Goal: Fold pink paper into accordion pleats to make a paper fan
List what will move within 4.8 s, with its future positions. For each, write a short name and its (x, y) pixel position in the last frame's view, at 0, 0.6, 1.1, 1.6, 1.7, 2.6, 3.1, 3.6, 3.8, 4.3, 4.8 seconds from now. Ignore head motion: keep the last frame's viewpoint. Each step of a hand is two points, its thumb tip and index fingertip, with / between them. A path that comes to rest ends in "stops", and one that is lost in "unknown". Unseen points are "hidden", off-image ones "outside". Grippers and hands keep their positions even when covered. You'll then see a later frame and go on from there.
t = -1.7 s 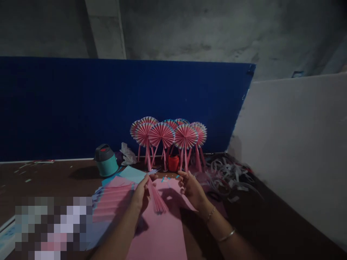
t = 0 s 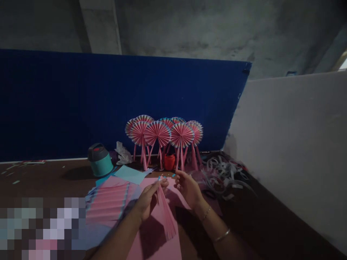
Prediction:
pleated pink paper with blue edges: (166, 211) (168, 191) (173, 182) (172, 182) (172, 182) (172, 182) (173, 181) (173, 182) (173, 182) (177, 183) (167, 193)
pleated pink paper with blue edges: (107, 202) (107, 202) (107, 202) (107, 202) (107, 202) (107, 202) (107, 202) (115, 203) (117, 199) (153, 180) (152, 184)
left hand: (161, 181)/(166, 183) (151, 175)/(152, 174) (153, 180)/(151, 174) (159, 182)/(157, 179) (158, 181)/(156, 182) (156, 181)/(154, 186) (150, 196)/(160, 179) (101, 221)/(118, 183) (114, 206)/(116, 195) (156, 176)/(153, 178) (158, 180)/(158, 181)
right hand: (181, 173)/(177, 174) (168, 191)/(169, 194) (171, 181)/(173, 185) (170, 182)/(173, 185) (170, 182)/(173, 185) (170, 182)/(173, 185) (171, 182)/(174, 185) (170, 182)/(174, 185) (170, 182)/(173, 185) (175, 182)/(175, 184) (167, 194)/(167, 194)

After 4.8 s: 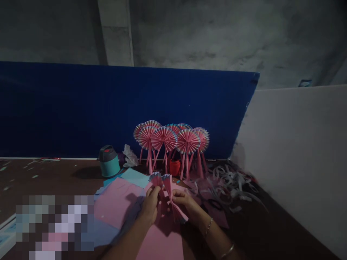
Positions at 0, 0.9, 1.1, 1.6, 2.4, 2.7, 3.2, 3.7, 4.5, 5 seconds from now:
pleated pink paper with blue edges: (171, 198) (171, 199) (170, 200) (171, 199) (165, 193) (164, 192) (159, 191) (159, 192) (161, 191) (157, 187)
pleated pink paper with blue edges: (157, 188) (160, 190) (161, 191) (162, 190) (162, 193) (162, 193) (157, 191) (157, 192) (158, 192) (153, 190)
left hand: (163, 185)/(163, 185) (161, 179)/(171, 186) (162, 179)/(171, 186) (169, 189)/(171, 184) (167, 184)/(168, 186) (165, 182)/(167, 186) (158, 178)/(158, 187) (155, 179)/(157, 186) (161, 182)/(160, 185) (155, 181)/(156, 181)
right hand: (172, 199)/(172, 199) (170, 200)/(171, 199) (170, 199)/(170, 199) (170, 199)/(170, 198) (167, 200)/(169, 201) (166, 199)/(168, 199) (165, 200)/(164, 199) (167, 195)/(166, 199) (170, 191)/(166, 197) (169, 197)/(168, 188)

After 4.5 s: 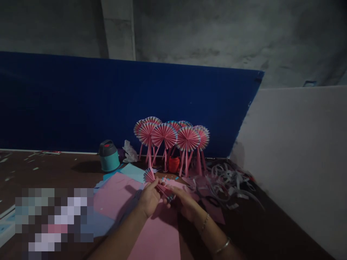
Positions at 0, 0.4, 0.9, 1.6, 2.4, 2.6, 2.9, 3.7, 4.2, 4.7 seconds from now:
pleated pink paper with blue edges: (159, 186) (156, 183) (156, 181) (156, 181) (158, 182) (158, 182) (159, 182) (159, 182) (160, 183) (159, 179)
left hand: (159, 178)/(158, 180) (154, 177)/(155, 177) (157, 176)/(156, 176) (154, 175)/(152, 176) (159, 179)/(155, 180) (160, 179)/(155, 181) (161, 179)/(157, 180) (162, 179)/(158, 179) (162, 181)/(156, 180) (158, 178)/(153, 177)
right hand: (168, 187)/(165, 192) (167, 192)/(166, 184) (169, 188)/(170, 180) (170, 190)/(171, 192) (172, 187)/(174, 194) (171, 187)/(174, 195) (172, 186)/(174, 194) (175, 189)/(174, 190) (174, 188)/(173, 193) (176, 190)/(173, 182)

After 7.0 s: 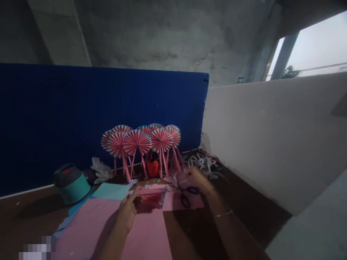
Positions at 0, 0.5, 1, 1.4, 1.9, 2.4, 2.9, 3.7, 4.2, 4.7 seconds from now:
pleated pink paper with blue edges: (142, 194) (153, 193) (155, 197) (159, 208) (161, 209) (157, 204) (146, 196) (150, 194) (151, 196) (152, 196)
white tape roll: hidden (186, 173) (185, 160) (161, 175) (161, 181) (161, 183) (174, 171) (161, 182) (165, 181) (166, 182)
left hand: (139, 190)/(139, 187) (142, 192)/(142, 189) (145, 190)/(147, 188) (148, 195)/(146, 196) (158, 205)/(159, 203) (153, 199)/(159, 197) (144, 192)/(149, 187) (150, 192)/(153, 189) (152, 196)/(154, 191) (154, 196)/(155, 192)
right hand: (184, 177)/(186, 181) (190, 168)/(189, 170) (181, 168)/(180, 167) (162, 183)/(163, 184) (157, 194)/(155, 192) (159, 190)/(155, 186) (168, 180)/(165, 183) (155, 193)/(157, 200) stops

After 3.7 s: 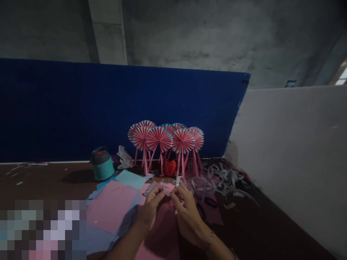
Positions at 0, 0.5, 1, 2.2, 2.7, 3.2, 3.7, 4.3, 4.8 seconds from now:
pleated pink paper with blue edges: (167, 192) (168, 194) (168, 195) (170, 198) (168, 195) (169, 191) (169, 187) stops
left hand: (167, 190)/(170, 188) (169, 194)/(170, 190) (171, 195)/(172, 192) (174, 197)/(174, 195) (168, 192)/(171, 192) (165, 190)/(168, 189) (162, 186)/(163, 184) (161, 185)/(163, 184) (159, 183)/(161, 185)
right hand: (172, 192)/(173, 201) (173, 193)/(174, 201) (173, 193)/(174, 201) (172, 195)/(173, 199) (170, 195)/(169, 199) (173, 192)/(171, 185) (183, 189)/(178, 186) (187, 189)/(184, 184) (188, 187)/(184, 183)

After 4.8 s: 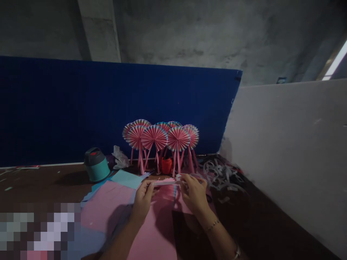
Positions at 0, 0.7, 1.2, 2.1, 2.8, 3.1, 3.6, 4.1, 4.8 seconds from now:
right hand: (184, 183)/(179, 180) (184, 185)/(179, 181) (185, 191)/(176, 187) (184, 190)/(174, 184) (185, 189)/(176, 182) (182, 191)/(174, 192) (182, 187)/(176, 187) (183, 188)/(176, 187) (179, 186)/(177, 188)

